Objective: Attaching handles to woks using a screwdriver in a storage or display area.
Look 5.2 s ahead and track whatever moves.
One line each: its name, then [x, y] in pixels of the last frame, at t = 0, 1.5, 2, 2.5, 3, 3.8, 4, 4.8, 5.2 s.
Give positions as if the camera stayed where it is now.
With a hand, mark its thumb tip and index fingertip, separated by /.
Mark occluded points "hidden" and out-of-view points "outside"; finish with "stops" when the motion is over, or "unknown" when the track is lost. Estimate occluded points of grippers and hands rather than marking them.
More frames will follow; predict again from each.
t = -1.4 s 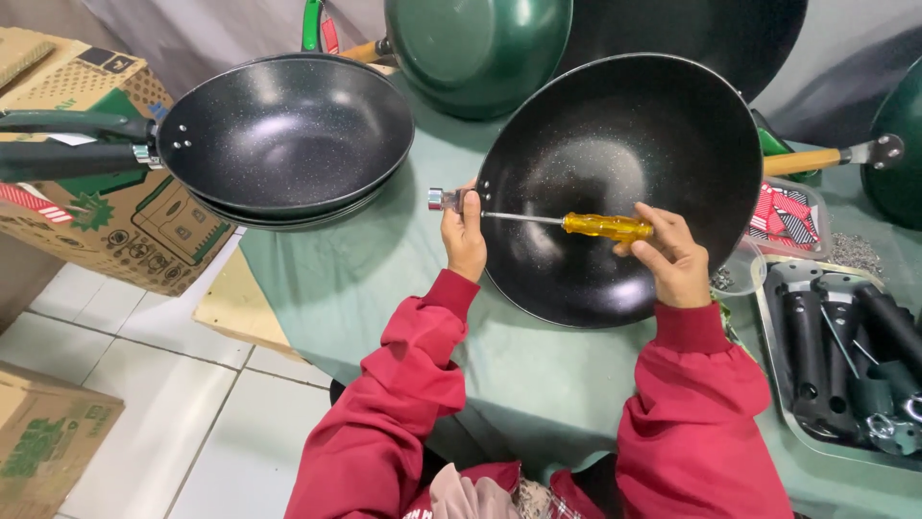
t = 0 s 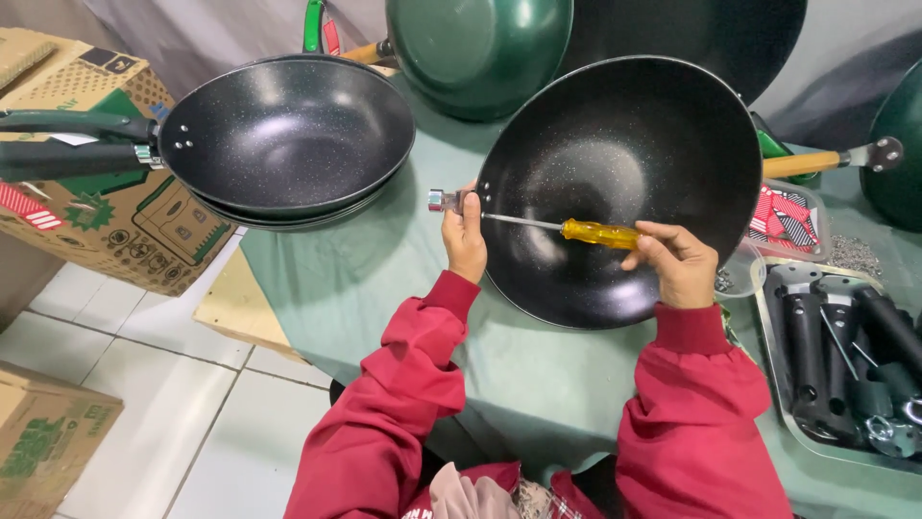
black speckled wok with metal bracket: [619, 192] [608, 189] [619, 191] [617, 186] [613, 185] [612, 185] [608, 184] [576, 188] [578, 188]
yellow-handled screwdriver: [581, 229] [580, 225] [580, 233] [580, 229] [578, 228] [578, 227] [576, 227] [548, 229] [550, 232]
left hand: [468, 199]/[476, 184] [485, 194]/[474, 183] [477, 196]/[473, 184] [475, 195]/[474, 183] [472, 195]/[472, 182] [473, 193]/[474, 183] [470, 192]/[471, 182] [452, 193]/[450, 189] [464, 182]/[456, 178]
right hand: [640, 239]/[641, 222] [632, 242]/[635, 216] [644, 236]/[638, 224] [638, 243]/[641, 222] [634, 244]/[639, 216] [637, 243]/[635, 217] [635, 242]/[634, 216] [601, 243]/[596, 227] [600, 248]/[596, 231]

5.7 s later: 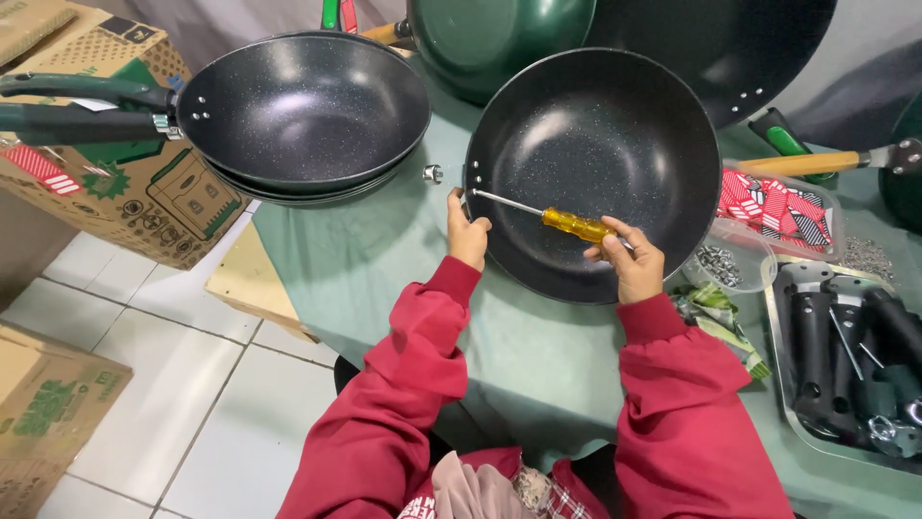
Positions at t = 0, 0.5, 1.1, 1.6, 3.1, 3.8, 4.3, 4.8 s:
black speckled wok with metal bracket: [592, 176] [601, 168] [619, 177] stops
yellow-handled screwdriver: [558, 219] [562, 215] [578, 211] stops
right hand: [607, 239]/[606, 219] [604, 238]/[622, 209] [641, 240]/[655, 215] [646, 235]/[656, 213] [637, 241]/[651, 205] [635, 237]/[648, 202] [643, 228]/[647, 207] [642, 237]/[652, 204]

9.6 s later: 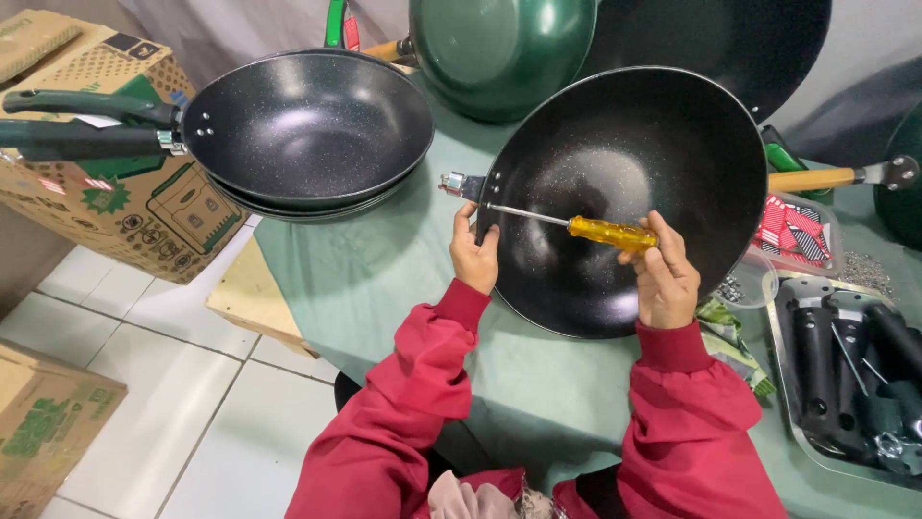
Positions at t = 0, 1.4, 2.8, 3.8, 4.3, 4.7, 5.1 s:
black speckled wok with metal bracket: [624, 202] [624, 201] [621, 202] [618, 201] [619, 201] [617, 201] [605, 200]
yellow-handled screwdriver: [586, 228] [589, 226] [587, 228] [585, 228] [585, 229] [579, 235] [632, 260]
right hand: [651, 247]/[657, 215] [648, 246]/[660, 213] [650, 245]/[655, 218] [647, 247]/[651, 216] [640, 246]/[646, 216] [629, 249]/[628, 233] [689, 284]/[691, 272]

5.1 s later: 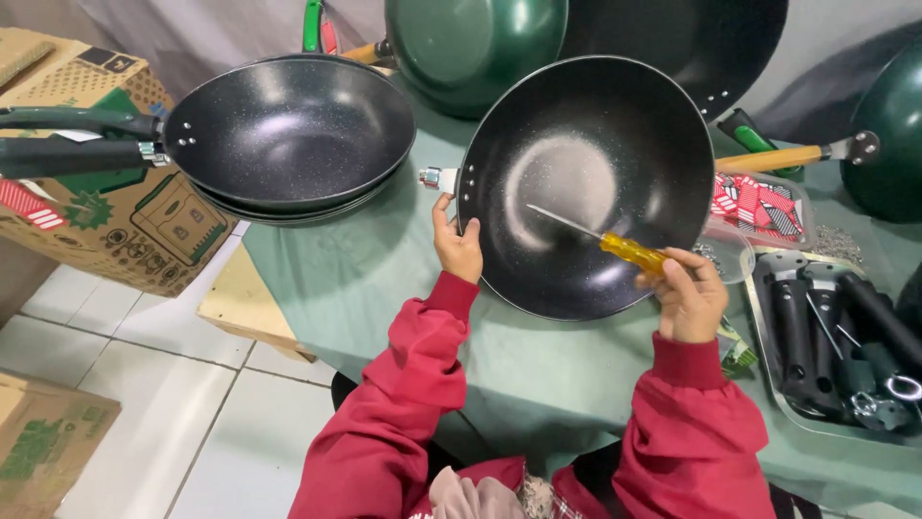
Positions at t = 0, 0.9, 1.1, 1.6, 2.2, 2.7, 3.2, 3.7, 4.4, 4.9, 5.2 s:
black speckled wok with metal bracket: [585, 187] [573, 186] [570, 189] [561, 218] [560, 246] [553, 255] [542, 261] [536, 255] [533, 242] [532, 233] [545, 232]
yellow-handled screwdriver: [614, 244] [750, 345] [739, 335] [737, 335] [754, 347] stops
left hand: [473, 219]/[452, 191] [470, 221]/[448, 195] [466, 222]/[443, 195] [455, 230]/[435, 199] [456, 215]/[446, 195] [445, 247]/[434, 218] [434, 215]/[424, 195] [434, 280]/[413, 244] [418, 217]/[416, 190] [423, 225]/[427, 194] [572, 253]/[599, 230]
right hand: [669, 264]/[670, 252] [764, 373]/[774, 373] [730, 358]/[744, 354] [711, 366]/[730, 349] [644, 329]/[627, 305] [511, 374]/[503, 343] [584, 372]/[576, 358] [455, 348]/[450, 317] [581, 334]/[564, 330] [586, 328]/[584, 304] [781, 310]/[778, 294]

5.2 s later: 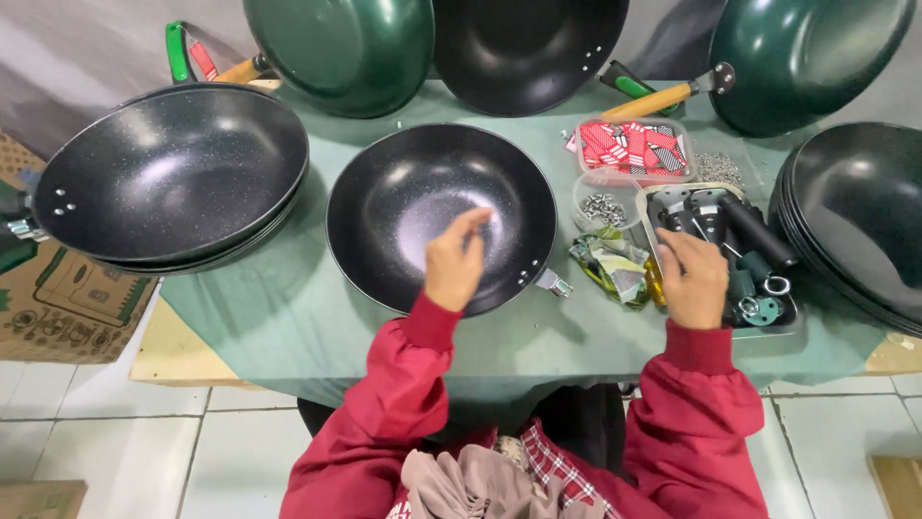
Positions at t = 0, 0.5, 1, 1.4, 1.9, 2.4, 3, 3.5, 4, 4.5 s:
black speckled wok with metal bracket: [441, 221] [441, 221] [441, 221] [441, 221] [441, 221] [437, 225] [434, 222] [408, 199] stops
black cylindrical wok handle: [758, 231] [758, 231] [730, 227] [687, 248] [636, 275] [606, 294] [636, 315] [623, 262] [605, 233] [594, 231]
left hand: [472, 237]/[489, 212] [691, 277]/[715, 256] [703, 249]/[700, 216] [665, 231]/[647, 206] [547, 297]/[551, 259] [552, 295]/[567, 284] [530, 276]/[567, 259] [482, 228]/[508, 196] [469, 230]/[509, 192] [474, 229]/[511, 191]
right hand: [663, 245]/[657, 232] [744, 243]/[766, 239] [729, 247]/[754, 234] [688, 262]/[702, 241] [671, 292]/[649, 276] [635, 313]/[624, 289] [674, 333]/[687, 309] [667, 270]/[675, 251] [655, 242]/[672, 222] [644, 238]/[675, 214]

